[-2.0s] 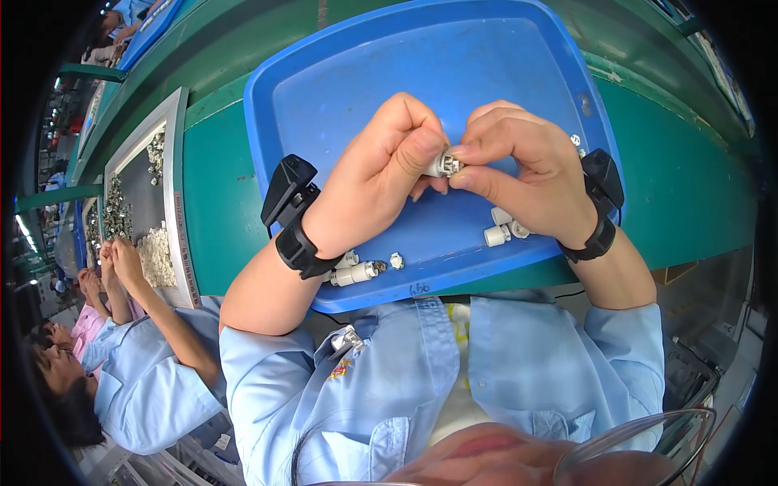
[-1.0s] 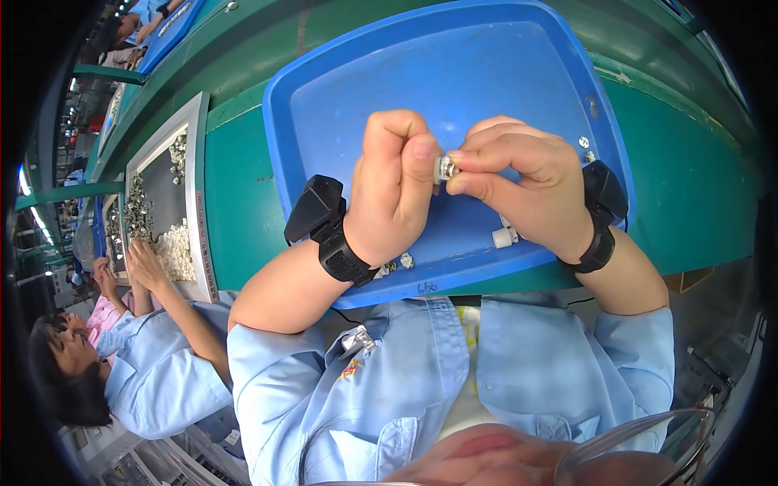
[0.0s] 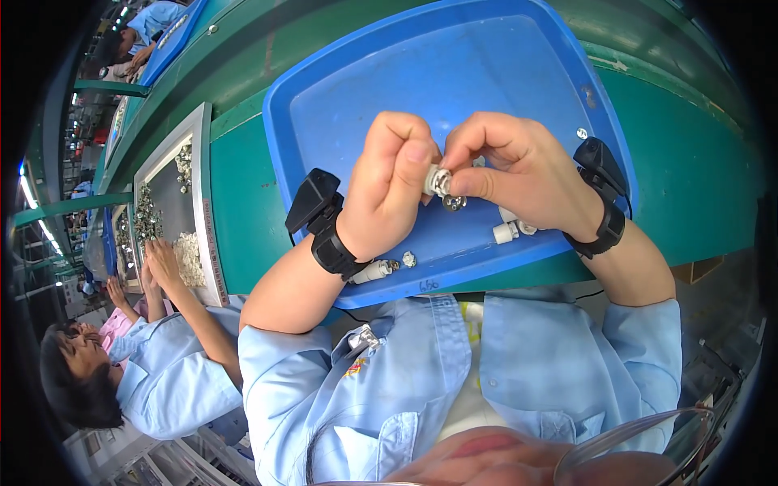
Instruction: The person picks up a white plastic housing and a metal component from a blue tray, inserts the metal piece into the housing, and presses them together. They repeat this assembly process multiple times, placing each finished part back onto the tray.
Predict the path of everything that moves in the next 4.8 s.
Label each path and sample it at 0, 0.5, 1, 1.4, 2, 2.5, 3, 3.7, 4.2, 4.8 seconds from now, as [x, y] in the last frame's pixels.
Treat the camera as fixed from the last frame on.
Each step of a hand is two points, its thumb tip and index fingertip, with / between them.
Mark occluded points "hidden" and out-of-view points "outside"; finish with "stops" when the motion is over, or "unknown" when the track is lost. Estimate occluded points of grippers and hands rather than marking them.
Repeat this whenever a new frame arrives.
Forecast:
white plastic housing: [432, 180] [432, 177] [433, 153] [432, 153] [391, 127] [405, 146] [410, 146] [442, 168] [435, 162] [436, 169]
metal insert with round disc: [445, 183] [443, 182] [443, 152] [441, 153] [451, 155] [446, 126] [448, 130] [450, 142] [448, 133] [447, 141]
left hand: [424, 151]/[430, 150] [425, 138]/[433, 143] [422, 129]/[426, 120] [422, 134]/[424, 118] [395, 111]/[400, 102] [439, 140]/[445, 119] [440, 146]/[440, 128] [444, 150]/[452, 152] [431, 136]/[447, 144] [433, 140]/[445, 155]
right hand: [456, 196]/[455, 180] [452, 185]/[453, 172] [452, 173]/[448, 140] [454, 171]/[456, 143] [464, 165]/[474, 163] [462, 151]/[468, 146] [469, 154]/[474, 143] [462, 151]/[452, 129] [467, 144]/[460, 121] [458, 163]/[462, 142]

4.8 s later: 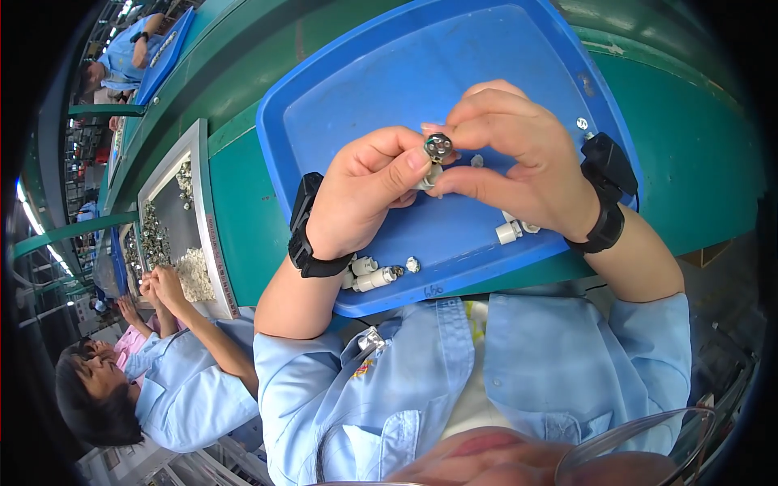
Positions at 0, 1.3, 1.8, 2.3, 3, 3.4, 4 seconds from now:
white plastic housing: [429, 176] [411, 168] [412, 166] [426, 159] stops
metal insert with round disc: [438, 146] [442, 149] [443, 150] [462, 153] [448, 151] stops
left hand: [423, 147]/[438, 160] [440, 167]/[436, 147] [438, 166]/[436, 144] [420, 153]/[423, 135] [410, 149]/[429, 134] [411, 154]/[427, 135] [420, 166]/[423, 145]
right hand: [451, 168]/[453, 147] [461, 153]/[450, 136] [463, 154]/[449, 136] [471, 167]/[474, 141] [466, 164]/[462, 142] stops

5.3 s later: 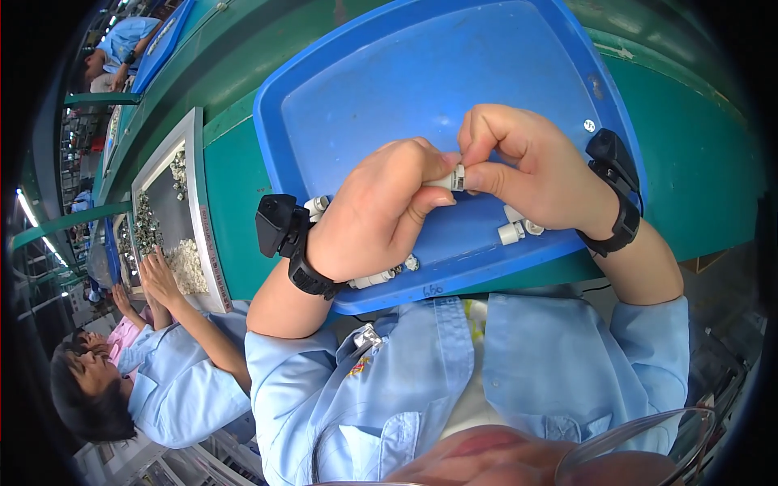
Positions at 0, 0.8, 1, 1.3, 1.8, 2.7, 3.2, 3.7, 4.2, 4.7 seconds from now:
white plastic housing: [442, 179] [446, 180] [437, 179] [418, 130] [275, 52] hidden hidden hidden hidden hidden
metal insert with round disc: [459, 179] [462, 180] [456, 180] [444, 131] [291, 35] hidden hidden hidden hidden hidden
white housing with fitted metal insert: hidden hidden hidden hidden hidden [193, 120] [262, 96] [296, 94] [355, 119] [324, 112]
left hand: [453, 196]/[439, 173] [455, 194]/[440, 170] [449, 197]/[439, 165] [417, 136]/[422, 116] [298, 72]/[293, 47] [189, 128]/[191, 116] [257, 95]/[271, 83] [308, 104]/[299, 81] [365, 137]/[337, 81] [340, 130]/[302, 102]
right hand: [464, 183]/[479, 172] [464, 182]/[471, 170] [459, 187]/[465, 173] [458, 166]/[454, 140] [479, 135]/[476, 124] [470, 132]/[475, 132] [476, 138]/[479, 138] [470, 151]/[477, 145] [476, 138]/[471, 125] [366, 176]/[316, 129]

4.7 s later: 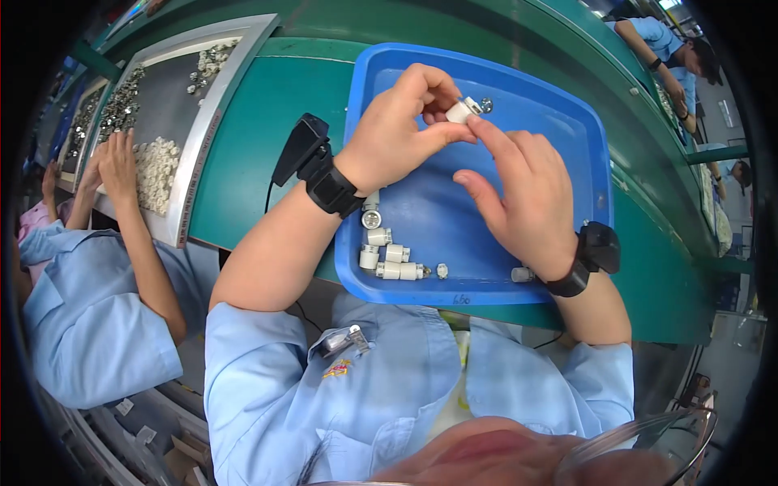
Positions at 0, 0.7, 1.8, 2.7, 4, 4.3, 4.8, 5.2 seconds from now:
white plastic housing: hidden hidden hidden hidden hidden [586, 210] [564, 225] [564, 229]
metal insert with round disc: hidden hidden hidden hidden [580, 203] [579, 200] [560, 213] [562, 216]
left hand: [465, 133]/[453, 90] [467, 131]/[456, 98] [459, 112]/[456, 89] [457, 162]/[455, 143] [432, 114]/[432, 112] stops
right hand: [470, 180]/[476, 122] [462, 177]/[481, 114] [480, 126]/[481, 93] [540, 30]/[554, 31] [583, 214]/[590, 198] [577, 217]/[583, 206] [557, 230]/[569, 221] [558, 232]/[566, 222]

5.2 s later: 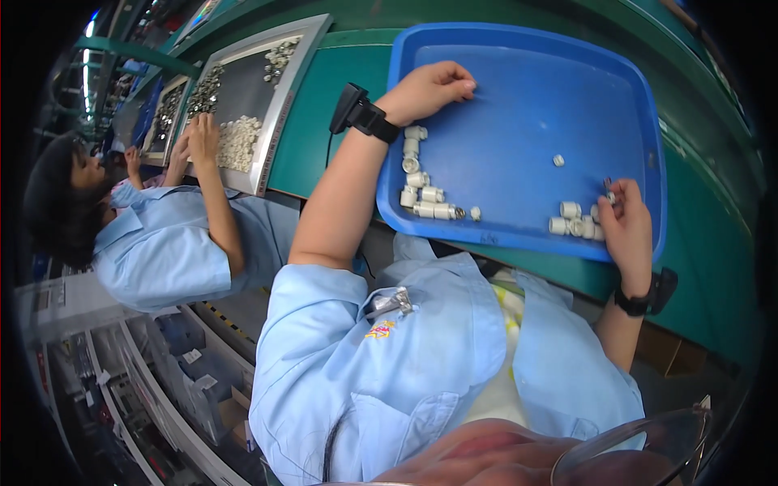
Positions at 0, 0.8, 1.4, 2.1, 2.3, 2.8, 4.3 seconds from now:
white plastic housing: [610, 198] [607, 212] [607, 202] [631, 184] [651, 152] [588, 107] [576, 106]
metal insert with round disc: [608, 185] [610, 202] [607, 192] [632, 175] [657, 146] [608, 107] [607, 119]
left hand: [470, 86]/[473, 85] [481, 99]/[478, 95] [484, 98]/[482, 95] [502, 104]/[501, 97] [580, 147]/[576, 132] [589, 124]/[585, 111] [581, 127]/[573, 104]
right hand: [604, 201]/[612, 191] [607, 211]/[612, 198] [605, 208]/[609, 193] [631, 189]/[629, 172] [650, 157]/[647, 134] [605, 116]/[604, 91] [605, 129]/[606, 110]

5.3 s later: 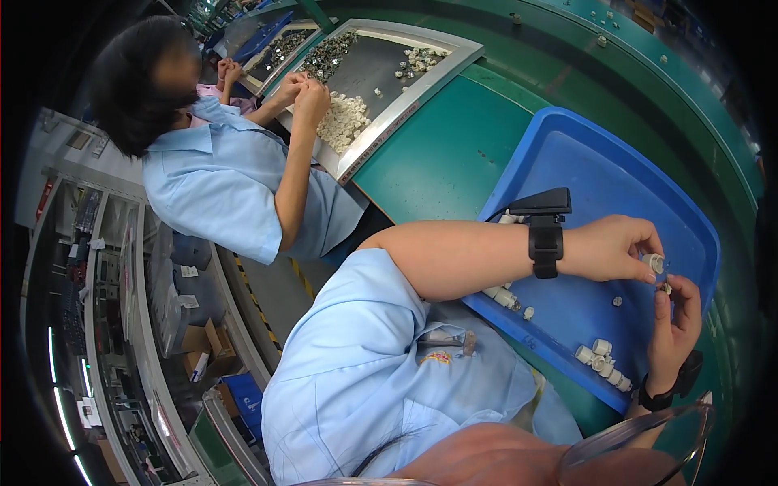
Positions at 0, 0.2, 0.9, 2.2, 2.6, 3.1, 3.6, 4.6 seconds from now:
white plastic housing: [653, 261] [653, 261] [646, 266] [642, 284] [637, 278] [630, 260] [628, 264] [636, 255]
metal insert with round disc: [665, 288] [665, 287] [668, 280] [659, 286] [666, 289] [651, 276] [646, 283] [658, 289]
right hand: [662, 296]/[667, 280] [661, 297]/[666, 280] [665, 290]/[672, 267] [658, 299]/[663, 289] [666, 300]/[669, 290] [650, 302]/[660, 291] [647, 305]/[657, 295] [654, 300]/[663, 277]

